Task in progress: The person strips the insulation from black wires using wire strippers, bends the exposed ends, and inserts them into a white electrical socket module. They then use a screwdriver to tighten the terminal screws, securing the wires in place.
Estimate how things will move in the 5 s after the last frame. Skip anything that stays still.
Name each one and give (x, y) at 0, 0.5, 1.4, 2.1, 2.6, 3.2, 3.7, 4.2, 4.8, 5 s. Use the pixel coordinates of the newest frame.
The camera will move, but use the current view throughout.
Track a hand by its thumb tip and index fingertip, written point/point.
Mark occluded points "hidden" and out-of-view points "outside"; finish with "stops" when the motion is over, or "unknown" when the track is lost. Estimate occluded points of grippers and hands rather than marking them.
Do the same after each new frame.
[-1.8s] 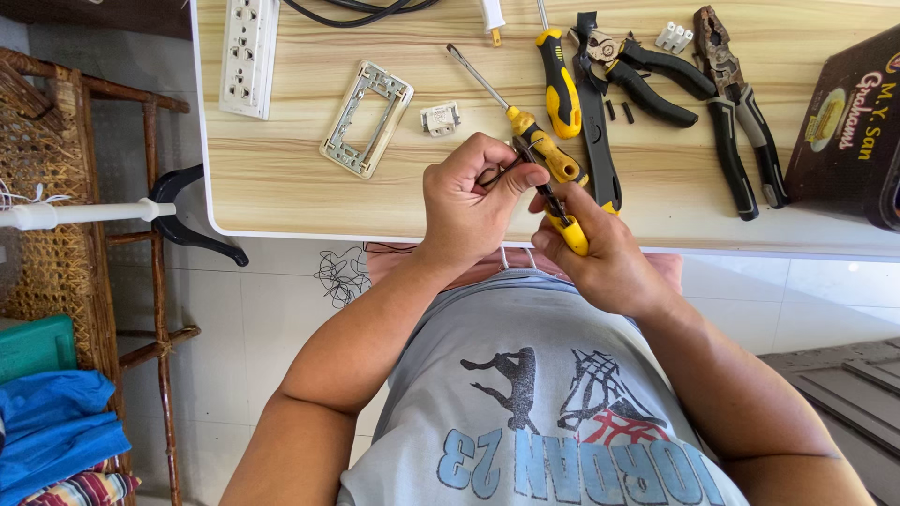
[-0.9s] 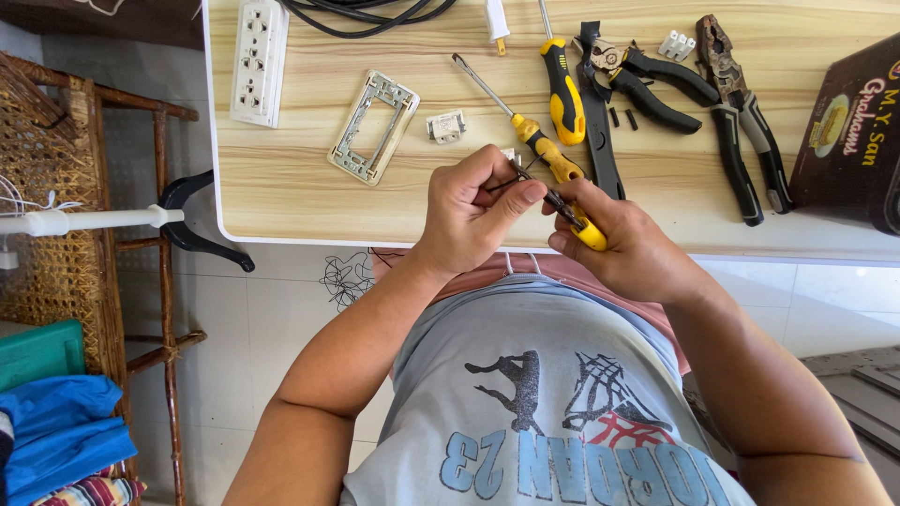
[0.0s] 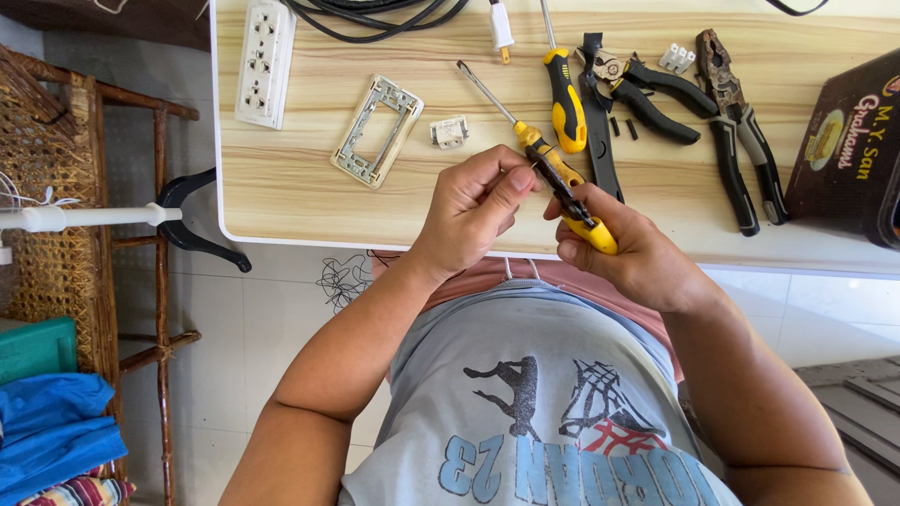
yellow-handled wire stripper: (575, 208) (634, 164) (576, 200) (531, 213) (506, 259) (510, 199) (522, 223) stops
short black wire: (526, 169) (451, 277) (424, 278) (418, 280) (417, 279) (408, 273) (412, 280) (445, 240) (481, 207) (486, 203)
left hand: (524, 175)/(530, 195) (526, 190)/(544, 154) (451, 143)/(474, 143) (448, 137)/(457, 121) (412, 140)/(408, 129) (390, 186)/(402, 176) (403, 192)/(409, 204) (431, 201)/(443, 197) (514, 196)/(517, 194) (510, 195)/(516, 192)
right hand: (558, 253)/(551, 218) (606, 217)/(598, 178) (601, 234)/(544, 179) (551, 266)/(502, 201) (525, 296)/(488, 258) (519, 234)/(528, 165) (469, 246)/(462, 211) (476, 212)/(481, 203) (529, 183)/(526, 174) (532, 185)/(526, 172)

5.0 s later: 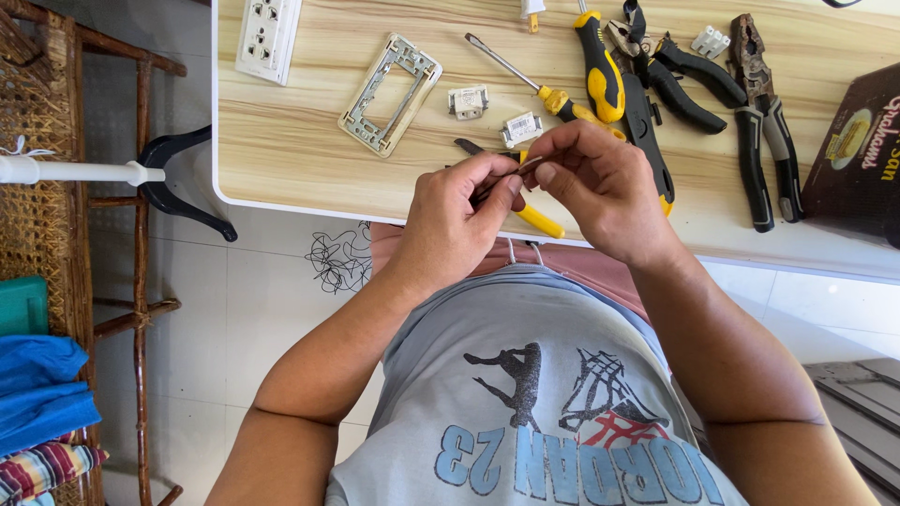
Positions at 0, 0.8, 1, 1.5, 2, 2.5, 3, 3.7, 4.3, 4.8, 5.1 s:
yellow-handled wire stripper: (532, 211) (532, 211) (532, 211) (532, 211) (512, 177) (542, 165) (549, 178) stops
short black wire: (492, 186) (493, 177) (493, 174) (496, 174) (475, 142) (460, 124) (480, 130) stops
left hand: (518, 179)/(524, 176) (515, 169)/(514, 178) (515, 167)/(513, 173) (515, 168)/(513, 176) (485, 144)/(482, 154) (460, 139)/(457, 140) (483, 139)/(478, 137) (490, 143)/(483, 139) stops
right hand: (541, 171)/(536, 157) (580, 141)/(556, 144) (569, 156)/(552, 148) (547, 160)/(542, 150) (511, 223)/(516, 187) (551, 202)/(558, 182) (595, 195)/(539, 201) (588, 199)/(540, 201) (581, 198)/(543, 199) (573, 201)/(541, 184) (571, 202)/(541, 185)

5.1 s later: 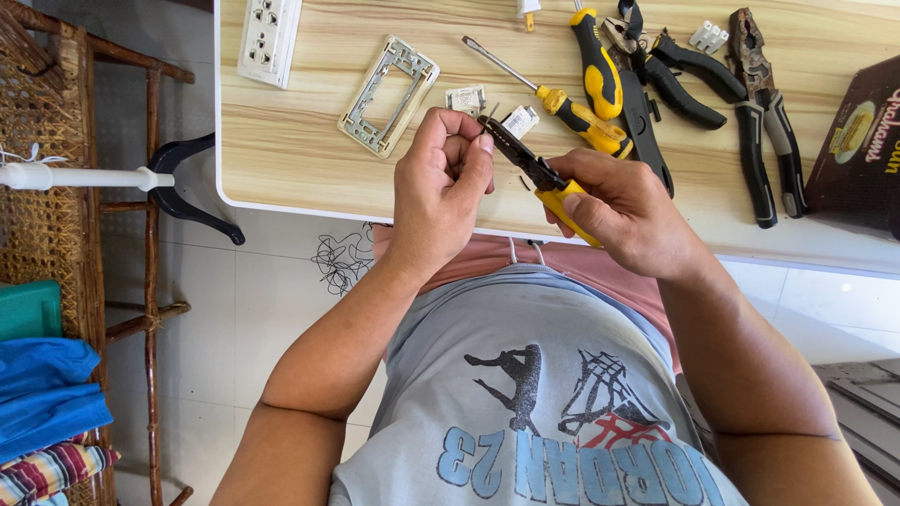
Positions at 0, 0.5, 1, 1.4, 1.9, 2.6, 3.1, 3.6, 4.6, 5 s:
yellow-handled wire stripper: (548, 181) (544, 178) (543, 188) (529, 174) (640, 110) (708, 130) (703, 132) (697, 135) stops
short black wire: (480, 131) (478, 130) (473, 155) (463, 155) (459, 141) (464, 134) (504, 179) (515, 214) (472, 200) (484, 208)
left hand: (490, 139)/(483, 141) (488, 136)/(481, 139) (516, 160)/(492, 166) (508, 143)/(480, 160) (516, 161)/(478, 134) (472, 140)/(479, 138) (494, 168)/(511, 183) (509, 199)/(516, 221) (510, 194)/(506, 198) (521, 206)/(520, 211)
right hand: (569, 200)/(539, 183) (562, 196)/(544, 178) (532, 215)/(539, 183) (520, 199)/(536, 170) (618, 116)/(614, 109) (678, 163)/(742, 80) (658, 124)/(680, 96) (542, 194)/(528, 184) (566, 189)/(557, 161) (534, 204)/(538, 198)

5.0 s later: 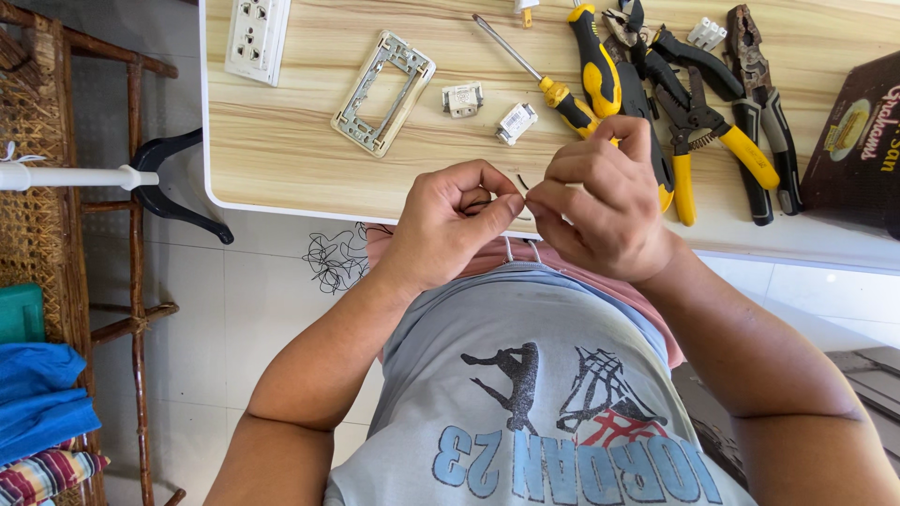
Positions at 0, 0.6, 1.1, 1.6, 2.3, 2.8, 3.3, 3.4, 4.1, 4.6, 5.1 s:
short black wire: (481, 204) (475, 199) (478, 200) (501, 214) (477, 196) (498, 212) (473, 193) (476, 194) (525, 216) (473, 193) (493, 200)
left hand: (519, 201)/(517, 206) (509, 195)/(508, 192) (518, 199)/(518, 197) (535, 215)/(531, 191) (515, 196)/(519, 191) (526, 204)/(527, 186) (514, 191)/(513, 186) (516, 191)/(518, 187) (527, 216)/(525, 198) (513, 189)/(514, 180) (532, 201)/(530, 190)
right hand: (532, 199)/(537, 192) (556, 206)/(550, 177) (534, 195)/(538, 190) (549, 194)/(555, 205) (526, 199)/(536, 185) (548, 199)/(551, 198) (547, 193)/(546, 168) (533, 195)/(540, 177) (547, 197)/(538, 214) (542, 194)/(546, 180) (544, 185)/(542, 197)

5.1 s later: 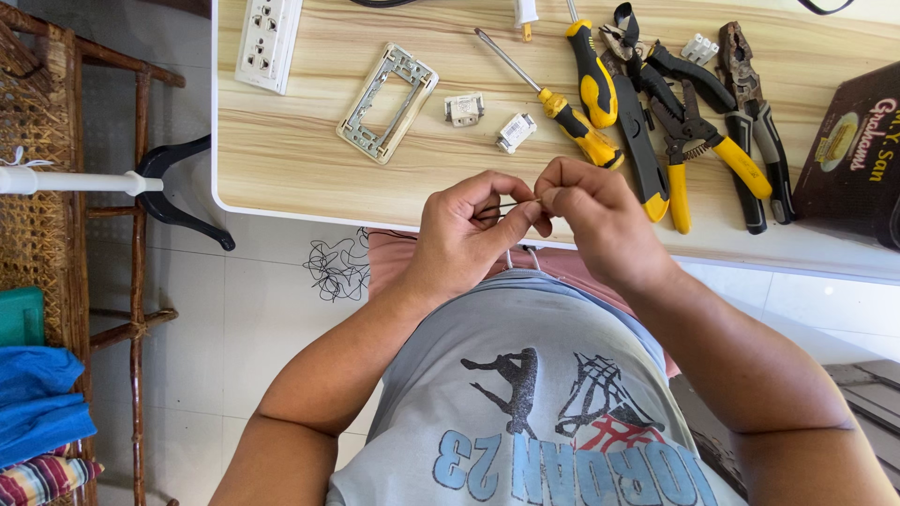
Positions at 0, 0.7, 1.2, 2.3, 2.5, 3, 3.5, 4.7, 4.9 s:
short black wire: (495, 209) (504, 193) (497, 193) (475, 213) (474, 197) (498, 220) (478, 217) (477, 207) (484, 209)
left hand: (534, 211)/(532, 200) (511, 201)/(512, 199) (509, 201)/(505, 199) (513, 204)/(508, 202) (512, 201)/(513, 203) (526, 219)/(526, 204) (514, 210)/(513, 207) (516, 209)/(516, 212) (525, 219)/(525, 220)
right hand: (545, 196)/(543, 208) (548, 193)/(565, 163) (533, 203)/(536, 179) (551, 210)/(551, 180) (534, 201)/(547, 190) (548, 209)/(549, 215) (554, 213)/(557, 179) (540, 213)/(549, 188) (536, 214)/(542, 208)

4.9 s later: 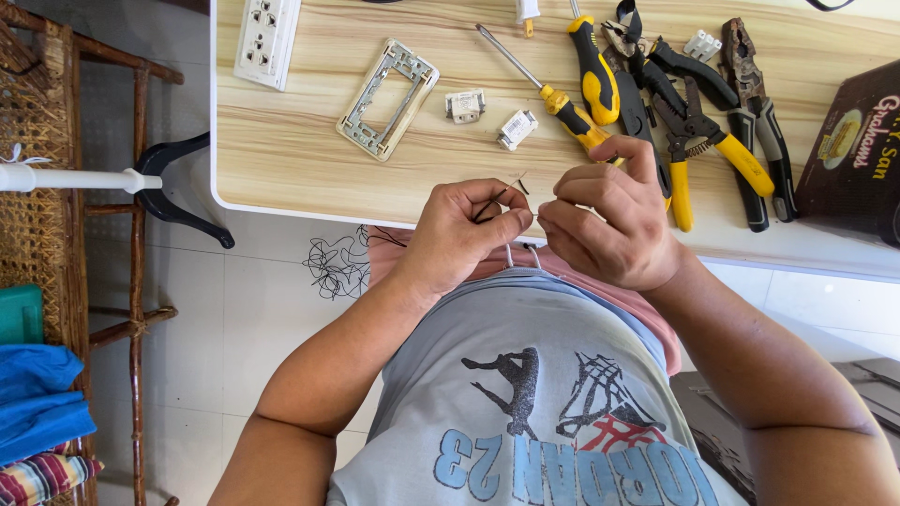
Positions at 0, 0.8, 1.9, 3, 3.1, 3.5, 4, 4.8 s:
short black wire: (487, 208) (478, 200) (488, 202) (490, 208) (493, 206) (533, 237) (464, 196) (440, 166)
white socket module: (517, 128) (517, 128) (517, 128) (517, 128) (517, 128) (517, 128) (517, 128) (539, 142)
left hand: (528, 218)/(528, 219) (521, 209)/(519, 211) (521, 210)/(521, 211) (530, 213)/(529, 215) (530, 214)/(530, 215) (537, 237)/(542, 205) (501, 207)/(496, 190) (461, 173)/(467, 169)
right hand: (539, 213)/(546, 207) (550, 208)/(560, 185) (547, 211)/(555, 192) (562, 211)/(567, 192) (553, 210)/(557, 193) (552, 215)/(543, 227) (566, 145)/(543, 118) (554, 164)/(544, 106)

